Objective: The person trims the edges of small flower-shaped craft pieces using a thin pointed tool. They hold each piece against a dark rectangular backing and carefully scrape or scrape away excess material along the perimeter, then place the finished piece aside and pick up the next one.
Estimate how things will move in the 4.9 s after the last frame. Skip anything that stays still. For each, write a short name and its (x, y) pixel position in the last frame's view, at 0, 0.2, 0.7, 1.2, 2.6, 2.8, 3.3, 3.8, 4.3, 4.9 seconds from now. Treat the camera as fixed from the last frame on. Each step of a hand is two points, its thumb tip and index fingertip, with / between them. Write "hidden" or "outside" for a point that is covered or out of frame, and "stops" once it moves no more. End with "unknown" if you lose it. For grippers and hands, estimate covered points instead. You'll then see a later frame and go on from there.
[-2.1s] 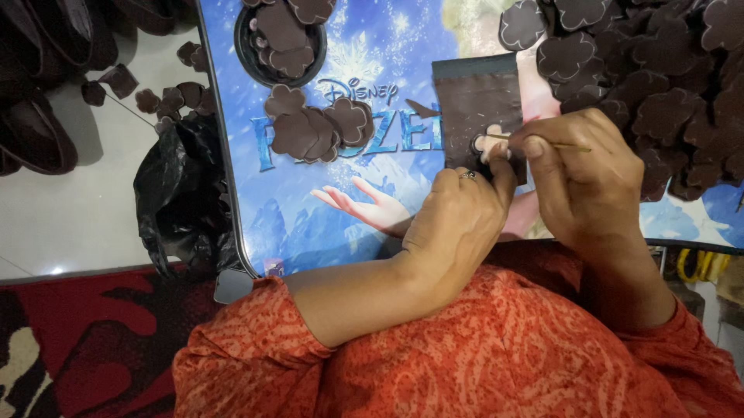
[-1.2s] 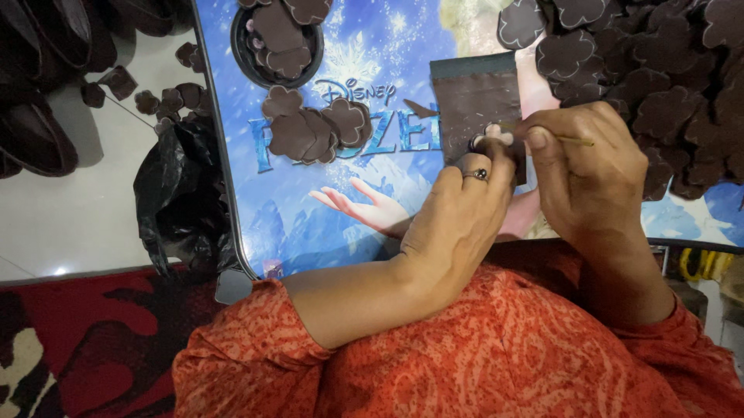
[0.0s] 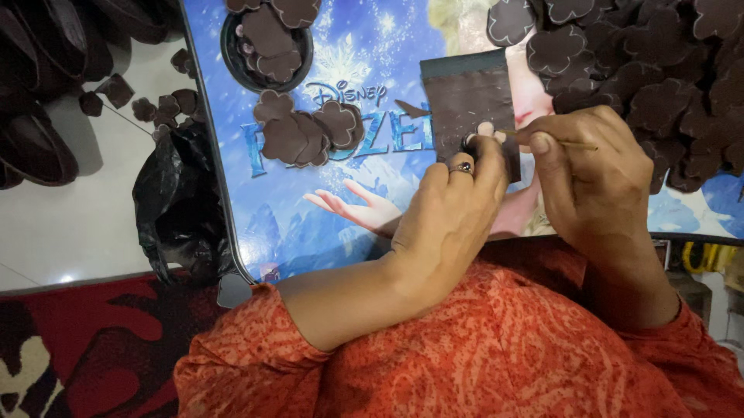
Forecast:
thin yellow pointed tool: (550, 142) (556, 139) (559, 141) (555, 150) (553, 160) (555, 166) (544, 171) (559, 165) (562, 165) (538, 173)
left hand: (471, 189)/(481, 146) (471, 189)/(485, 146) (471, 180)/(484, 151) (474, 179)/(483, 150) (484, 148)/(485, 146) (494, 143)/(487, 141) (491, 147)/(485, 139) (485, 147)/(485, 142) (487, 148)/(486, 141) (491, 149)/(484, 139)
right hand: (535, 128)/(525, 136) (541, 126)/(540, 141) (545, 127)/(543, 147) (541, 139)/(543, 152) (542, 150)/(543, 160) (543, 156)/(543, 164) (525, 161)/(526, 166) (544, 156)/(550, 164) (545, 153)/(547, 159) (519, 163)/(518, 170)

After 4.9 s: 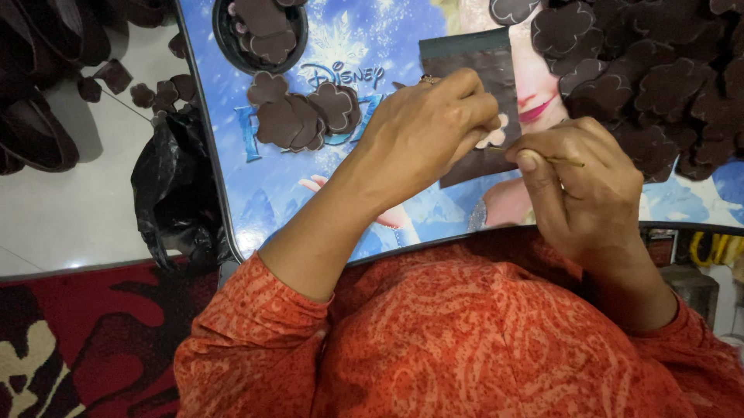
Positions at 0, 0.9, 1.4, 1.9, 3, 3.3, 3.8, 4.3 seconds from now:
thin yellow pointed tool: (538, 157) (518, 156) (518, 148) (518, 144) (576, 113) (563, 111) (522, 110) hidden
pale pink flower template: (492, 131) (488, 131) (487, 132) (487, 132) (494, 114) (506, 110) (460, 17) (500, 66)
brown flower piece: (493, 144) (493, 144) (493, 144) (493, 144) (493, 144) (493, 144) (490, 130) (662, 88)
left hand: (490, 132)/(484, 122) (478, 128)/(488, 120) (477, 127)/(486, 122) (478, 126)/(486, 121) (488, 116)/(480, 90) (490, 107)/(488, 91) (443, 17)/(434, 6) (489, 71)/(493, 44)
right hand: (519, 146)/(518, 154) (500, 150)/(501, 148) (503, 140)/(507, 141) (502, 133)/(505, 134) (568, 123)/(560, 116) (546, 120)/(551, 101) (496, 139)/(515, 96) (704, 78)/(718, 65)

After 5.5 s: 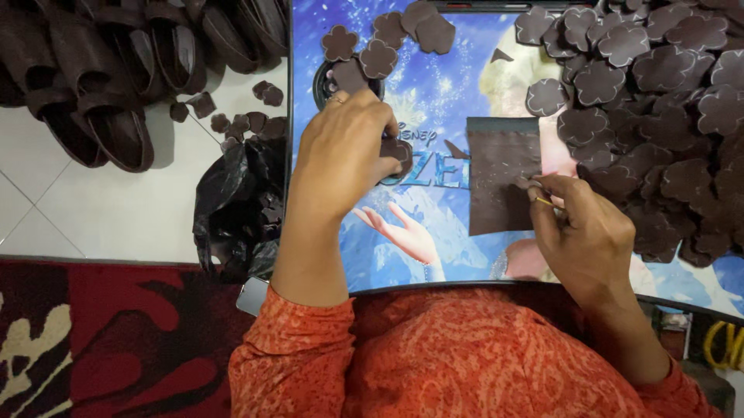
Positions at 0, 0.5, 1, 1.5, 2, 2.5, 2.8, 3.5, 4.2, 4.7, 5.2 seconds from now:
thin yellow pointed tool: (546, 202) (551, 203) (553, 200) (592, 195) (579, 192) (566, 189) (555, 186) (536, 193) (558, 198) (556, 197) (609, 197)
pale pink flower template: (527, 183) (527, 183) (531, 181) (563, 175) (561, 175) (522, 183) (520, 182) (514, 183) (519, 183) stops
brown flower piece: (394, 158) (396, 162) (441, 156) (476, 169) (511, 183) stops
brown piece with white flower outline: (392, 154) (394, 160) (415, 153) (435, 145) stops
left hand: (390, 165)/(388, 135) (400, 168)/(393, 138) (450, 140)/(439, 127) (541, 194)/(536, 187) (496, 201)/(511, 159) (494, 195)/(501, 170) (493, 193)/(499, 169) (499, 176)/(495, 164) (506, 182)/(498, 169) (507, 181)/(497, 170) (513, 184)/(514, 182)
right hand: (536, 192)/(547, 184) (538, 191)/(547, 182) (538, 185)/(550, 185) (575, 181)/(586, 174) (580, 179)/(585, 164) (535, 187)/(539, 174) (533, 183)/(534, 169) (525, 189)/(527, 172) (533, 202)/(543, 174) (530, 201)/(540, 171) (582, 181)/(576, 170)

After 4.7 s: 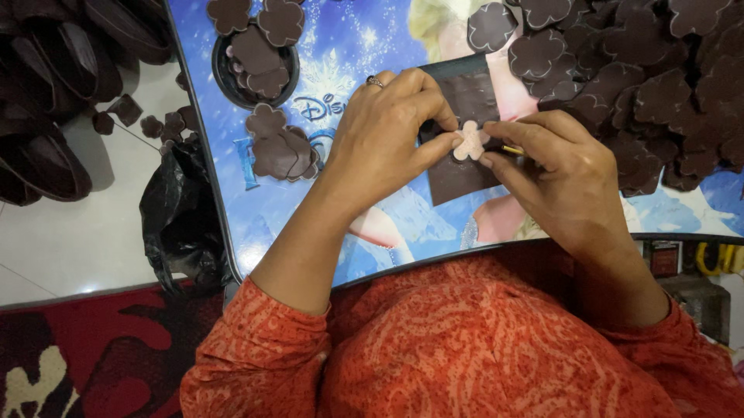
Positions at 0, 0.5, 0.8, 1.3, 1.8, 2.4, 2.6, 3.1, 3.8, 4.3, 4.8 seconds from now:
thin yellow pointed tool: (514, 150) (572, 140) (616, 134) (503, 152) (485, 151) (482, 143) (483, 141) (497, 135) (508, 131) (518, 137) (530, 140)
left hand: (456, 141)/(443, 130) (463, 144)/(464, 141) (451, 181)/(468, 144) (453, 201)/(458, 156) (453, 203)/(451, 176) (452, 203)/(452, 179) (454, 199)/(454, 161) (453, 197)/(457, 150) (453, 193)/(460, 154) (456, 192)/(460, 148) (458, 186)/(463, 147)
right hand: (486, 159)/(491, 122) (539, 126)/(530, 114) (601, 116)/(568, 121) (488, 141)/(476, 146) (466, 143)/(460, 147) (461, 135)/(460, 145) (464, 129)/(462, 137) (481, 122)/(480, 133) (492, 116)/(487, 128) (499, 125)/(495, 136) (510, 125)/(506, 142)

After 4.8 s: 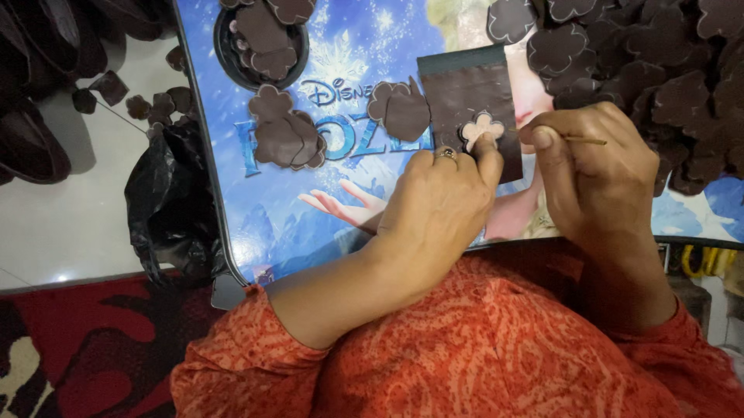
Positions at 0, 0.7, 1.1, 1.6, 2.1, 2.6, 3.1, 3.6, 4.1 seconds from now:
thin yellow pointed tool: (556, 136) (557, 145) (543, 160) (533, 162) (527, 160) (510, 164) (509, 155) (525, 160) (541, 158)
left hand: (472, 182)/(479, 141) (475, 166)/(475, 160) (479, 140)/(474, 137) (478, 139)/(477, 134) (475, 138)/(476, 132) (470, 138)/(474, 131) (453, 126)/(472, 129) (457, 129)/(476, 129) (486, 138)/(478, 127)
right hand: (536, 119)/(529, 137) (538, 130)/(529, 143) (522, 149)/(523, 162) (512, 152)/(511, 160) (509, 151)/(508, 159) (491, 158)/(493, 158) (487, 144)/(490, 150) (505, 150)/(504, 158) (521, 146)/(514, 157)

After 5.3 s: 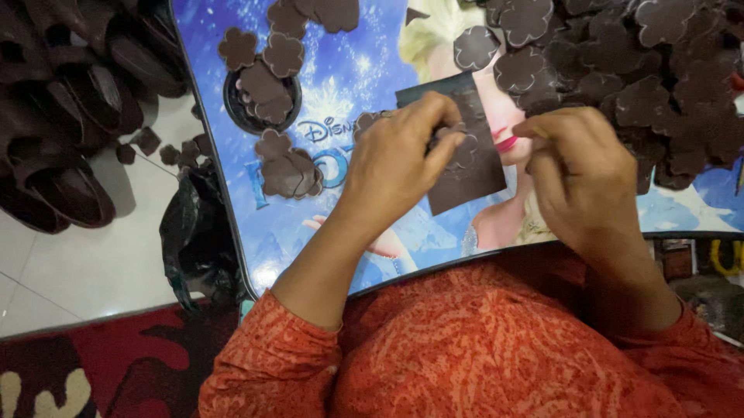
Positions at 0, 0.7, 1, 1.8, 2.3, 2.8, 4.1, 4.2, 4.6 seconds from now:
thin yellow pointed tool: hidden (511, 135) (736, 22) (393, 124) (484, 85) (538, 71) (482, 101) stops
pale pink flower template: (455, 131) (410, 92) (371, 59) (351, 55) (399, 74) (473, 96) (449, 127) stops
brown flower piece: (467, 151) (480, 133) hidden hidden hidden hidden hidden hidden hidden
plain brown leather piece: hidden hidden (387, 136) (381, 139) (443, 133) stops
left hand: (466, 133)/(451, 120) (427, 89)/(412, 83) (373, 51)/(366, 47) (352, 47)/(350, 39) (392, 74)/(399, 55) (452, 131)/(448, 80) (431, 156)/(431, 110) (431, 153)/(430, 109) (423, 146)/(429, 111)
right hand: (547, 144)/(531, 130) (493, 147)/(506, 123) (655, 77)/(702, 24) (394, 166)/(392, 118) (468, 108)/(470, 86) (496, 78)/(498, 83) (461, 115)/(464, 96) stops

